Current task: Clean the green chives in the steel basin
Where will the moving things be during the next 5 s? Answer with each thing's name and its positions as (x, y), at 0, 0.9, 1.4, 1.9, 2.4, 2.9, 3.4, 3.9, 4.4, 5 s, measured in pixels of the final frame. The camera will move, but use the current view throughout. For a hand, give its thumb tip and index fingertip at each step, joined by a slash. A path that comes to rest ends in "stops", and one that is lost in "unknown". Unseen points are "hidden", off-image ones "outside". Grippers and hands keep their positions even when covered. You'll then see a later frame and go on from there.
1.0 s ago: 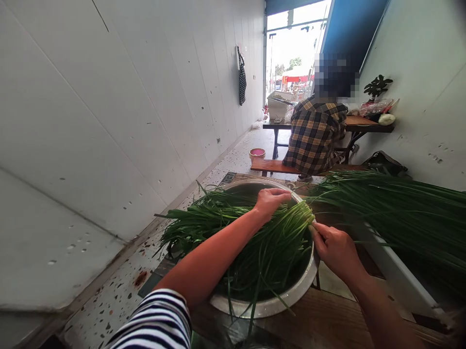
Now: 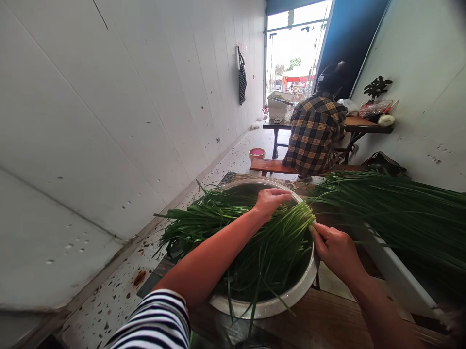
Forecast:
left hand: (294, 196)/(292, 194) (293, 196)/(293, 194) (294, 196)/(293, 195) (293, 196)/(293, 195) (294, 196)/(293, 195) (295, 196)/(294, 196) (295, 201)/(297, 200) (294, 216)/(298, 209) (269, 212)/(273, 212) (270, 203)/(275, 204)

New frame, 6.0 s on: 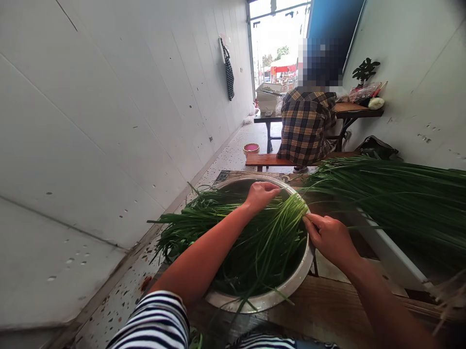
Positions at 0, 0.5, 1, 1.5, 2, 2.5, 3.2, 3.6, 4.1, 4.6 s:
left hand: (281, 190)/(282, 190) (286, 188)/(285, 190) (284, 188)/(285, 189) (284, 189)/(284, 190) (284, 188)/(285, 189) (285, 189)/(286, 189) (289, 195)/(293, 194) (283, 199)/(286, 200) (262, 196)/(266, 195) (269, 197)/(271, 197)

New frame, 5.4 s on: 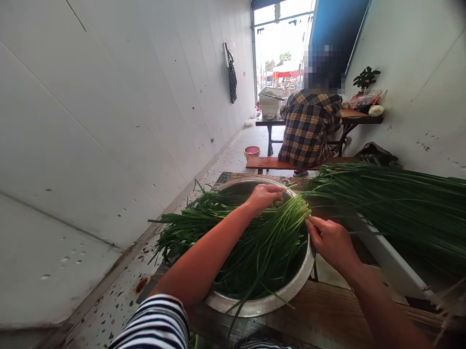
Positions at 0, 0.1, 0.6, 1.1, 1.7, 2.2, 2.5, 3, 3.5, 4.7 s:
left hand: (283, 195)/(286, 190) (283, 195)/(286, 190) (282, 196)/(287, 191) (281, 195)/(286, 191) (282, 197)/(286, 192) (285, 202)/(292, 199) (268, 194)/(271, 194) (259, 226)/(254, 228) (268, 204)/(273, 204) (283, 194)/(284, 192)

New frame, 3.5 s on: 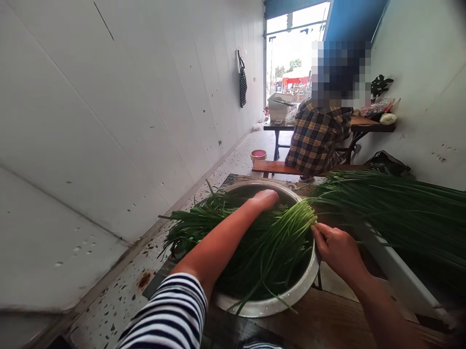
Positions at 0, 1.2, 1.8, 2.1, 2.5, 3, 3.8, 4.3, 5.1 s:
left hand: (274, 207)/(279, 207) (289, 198)/(290, 196) (291, 198)/(291, 194) (291, 197)/(292, 194) (291, 197)/(291, 194) (291, 197)/(291, 194) (292, 198)/(293, 196) (291, 200)/(295, 197) unknown

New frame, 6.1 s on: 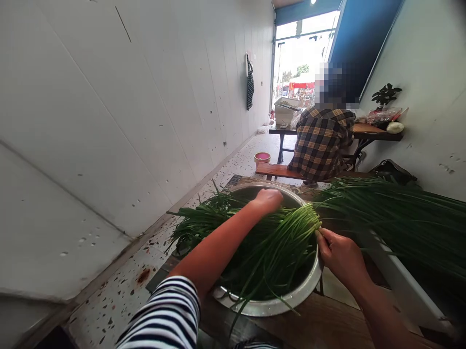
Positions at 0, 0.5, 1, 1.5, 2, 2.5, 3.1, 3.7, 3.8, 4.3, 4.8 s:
left hand: (280, 209)/(283, 205) (289, 199)/(289, 199) (293, 202)/(295, 199) (292, 202)/(294, 200) (293, 204)/(296, 201) (293, 207)/(299, 207) (281, 222)/(274, 226) (275, 275)/(274, 265) (264, 277)/(259, 275) (272, 202)/(277, 204) (277, 201)/(279, 202)

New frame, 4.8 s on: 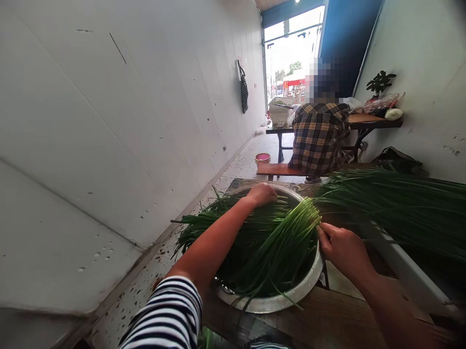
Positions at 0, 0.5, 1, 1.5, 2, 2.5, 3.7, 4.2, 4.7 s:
left hand: (276, 200)/(278, 201) (277, 201)/(281, 198) (288, 193)/(288, 193) (292, 195)/(294, 194) (291, 196)/(293, 195) (294, 196)/(294, 195) (294, 196)/(294, 194) (295, 198)/(296, 194) (290, 194)/(290, 191)
right hand: (317, 228)/(320, 240) (315, 227)/(317, 235) (314, 225)/(313, 233) stops

